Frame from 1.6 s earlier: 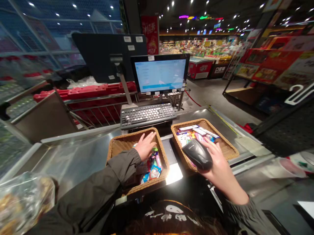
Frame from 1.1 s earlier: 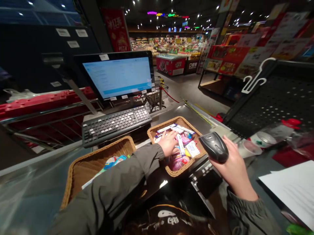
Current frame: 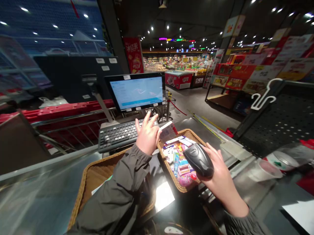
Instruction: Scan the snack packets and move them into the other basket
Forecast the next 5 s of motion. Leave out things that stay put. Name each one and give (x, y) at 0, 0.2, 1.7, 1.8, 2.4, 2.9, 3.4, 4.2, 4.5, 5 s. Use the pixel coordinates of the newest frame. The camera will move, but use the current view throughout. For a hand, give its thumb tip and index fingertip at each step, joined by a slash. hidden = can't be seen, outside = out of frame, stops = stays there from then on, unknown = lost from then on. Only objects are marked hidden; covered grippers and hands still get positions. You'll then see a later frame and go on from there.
black handheld barcode scanner: (199, 160) (175, 162) (133, 185) (134, 184) (143, 180) (187, 163) (211, 162) (211, 161) (212, 164) (204, 165)
flat white and red snack packet: (166, 131) (141, 137) (92, 168) (95, 171) (120, 201) hidden hidden hidden hidden hidden
blue and green candy stick: hidden hidden hidden hidden hidden hidden (177, 166) (177, 166) (177, 166) (172, 148)
left hand: (160, 130)/(160, 134) (133, 136)/(135, 141) (84, 163)/(87, 167) (88, 166)/(89, 171) (120, 191)/(119, 192) (139, 180)/(142, 174) (177, 149)/(180, 150) (170, 158)/(175, 155) (168, 160)/(172, 157) (165, 147)/(166, 144)
right hand: (197, 169)/(197, 153) (175, 170)/(171, 154) (140, 197)/(130, 179) (140, 196)/(131, 180) (147, 191)/(141, 176) (189, 174)/(187, 159) (210, 171)/(210, 158) (211, 170)/(210, 156) (212, 173)/(211, 158) (203, 174)/(201, 159)

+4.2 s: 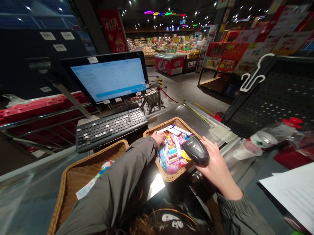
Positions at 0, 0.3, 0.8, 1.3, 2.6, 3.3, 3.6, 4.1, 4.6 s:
black handheld barcode scanner: (195, 150) (196, 154) (187, 157) (123, 187) (111, 190) (147, 167) (179, 153) (192, 154) (191, 152)
blue and green candy stick: (162, 157) (162, 157) (155, 141) (83, 157) (95, 166) (113, 168) hidden hidden hidden
left hand: (159, 148)/(164, 145) (157, 151)/(161, 148) (149, 141)/(150, 138) (76, 157)/(76, 155) (87, 173)/(81, 170) (107, 182)/(106, 171) (126, 169)/(125, 158) (159, 139)/(164, 138) (163, 137)/(167, 137)
right hand: (196, 160)/(195, 145) (196, 162)/(195, 148) (185, 166)/(184, 151) (130, 194)/(115, 177) (119, 199)/(106, 183) (152, 177)/(145, 163) (178, 163)/(178, 148) (192, 163)/(190, 150) (191, 160)/(189, 147)

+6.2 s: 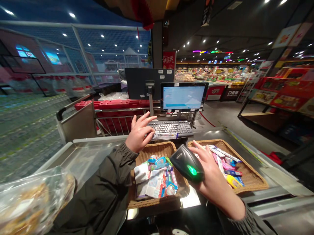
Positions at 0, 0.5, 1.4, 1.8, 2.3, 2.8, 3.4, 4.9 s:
black handheld barcode scanner: (187, 164) (183, 165) (177, 165) (187, 166) (242, 175) (248, 175) (248, 175) (187, 166)
long white snack stick with purple ends: (167, 136) (160, 141) (151, 153) stops
teal and pink candy pack: (205, 169) (205, 169) (205, 169) (205, 169) (205, 169) (205, 169) (207, 170) (158, 133)
left hand: (153, 131)/(154, 135) (150, 137)/(150, 140) (144, 150)/(145, 153) (146, 154)/(147, 152) (190, 157)/(193, 153) (207, 158)/(210, 159) (205, 165)/(208, 161) (148, 125)/(147, 130)
right hand: (191, 172)/(183, 156) (187, 174)/(180, 159) (182, 175)/(175, 160) (190, 176)/(184, 161) (241, 183)/(242, 169) (249, 184)/(246, 170) (247, 182)/(246, 168) (190, 173)/(182, 156)

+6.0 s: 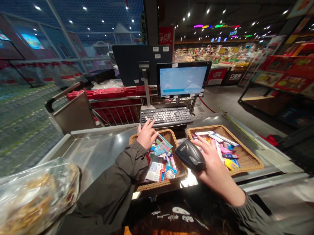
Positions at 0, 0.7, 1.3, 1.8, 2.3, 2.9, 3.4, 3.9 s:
black handheld barcode scanner: (190, 155) (200, 156) (248, 158) (255, 157) (249, 153) (215, 147) (194, 151) (190, 153)
teal and pink candy pack: (163, 142) (169, 151) stops
white and purple snack bar: (220, 135) (220, 135) (220, 135) (219, 136) (217, 123) (182, 117) (163, 120) (159, 121)
left hand: (157, 133)/(156, 138) (167, 145)/(168, 147) (212, 141)/(209, 142) (220, 150)/(218, 147) (206, 126)/(204, 130) (170, 123)/(167, 129) (153, 125)/(152, 131) (150, 127)/(149, 132)
right hand: (194, 163)/(187, 149) (202, 164)/(199, 150) (246, 166)/(247, 154) (255, 164)/(255, 153) (247, 160)/(249, 147) (216, 154)/(215, 136) (197, 159)/(190, 144) (193, 161)/(186, 146)

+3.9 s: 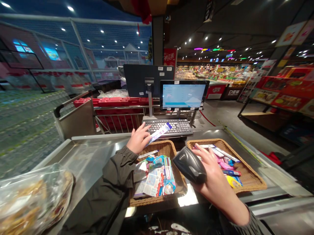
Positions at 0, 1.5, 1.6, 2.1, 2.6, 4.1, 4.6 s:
black handheld barcode scanner: (190, 165) (192, 169) (195, 170) (262, 173) (285, 183) (279, 184) (279, 184)
white and purple snack bar: (160, 132) (161, 167) stops
yellow candy packet: (234, 181) (234, 181) (234, 181) (234, 181) (234, 181) (234, 181) (227, 170)
left hand: (151, 137)/(150, 142) (151, 167)/(152, 169) (155, 165)/(156, 166) (210, 169)/(217, 157) (232, 184)/(231, 179) (216, 173)/(215, 168) (221, 168)/(222, 166)
right hand: (192, 175)/(186, 159) (196, 178)/(190, 166) (199, 179)/(194, 166) (255, 179)/(262, 166) (280, 189)/(285, 175) (274, 191)/(277, 177) (274, 192)/(278, 177)

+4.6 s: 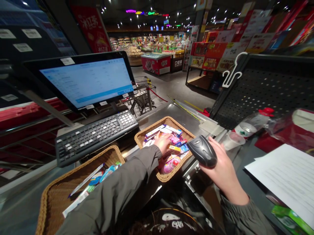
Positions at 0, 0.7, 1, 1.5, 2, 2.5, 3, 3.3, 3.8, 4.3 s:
black handheld barcode scanner: (202, 151) (158, 168) (133, 185) (116, 199) (120, 197) (131, 190) (165, 165) (190, 149) stops
yellow candy packet: (175, 148) (132, 135) (98, 149) (79, 165) (96, 168) (109, 164) stops
slim pink candy box: (161, 165) (161, 165) (161, 165) (161, 165) (161, 165) (161, 165) (161, 165) (161, 165) (176, 154) (165, 153)
left hand: (170, 149)/(170, 146) (125, 140)/(124, 140) (91, 155)/(90, 155) (66, 174)/(66, 174) (88, 175)/(86, 176) (100, 167)/(104, 169) (126, 161)/(127, 154) (164, 162)/(163, 152) (170, 150)/(170, 149) (163, 145)/(162, 145)
right hand: (201, 160)/(201, 145) (160, 176)/(153, 158) (139, 191)/(125, 175) (123, 208)/(109, 191) (128, 205)/(115, 193) (137, 199)/(128, 182) (165, 175)/(163, 158) (187, 158)/(189, 143) (193, 157)/(193, 144) (190, 158)/(190, 145)

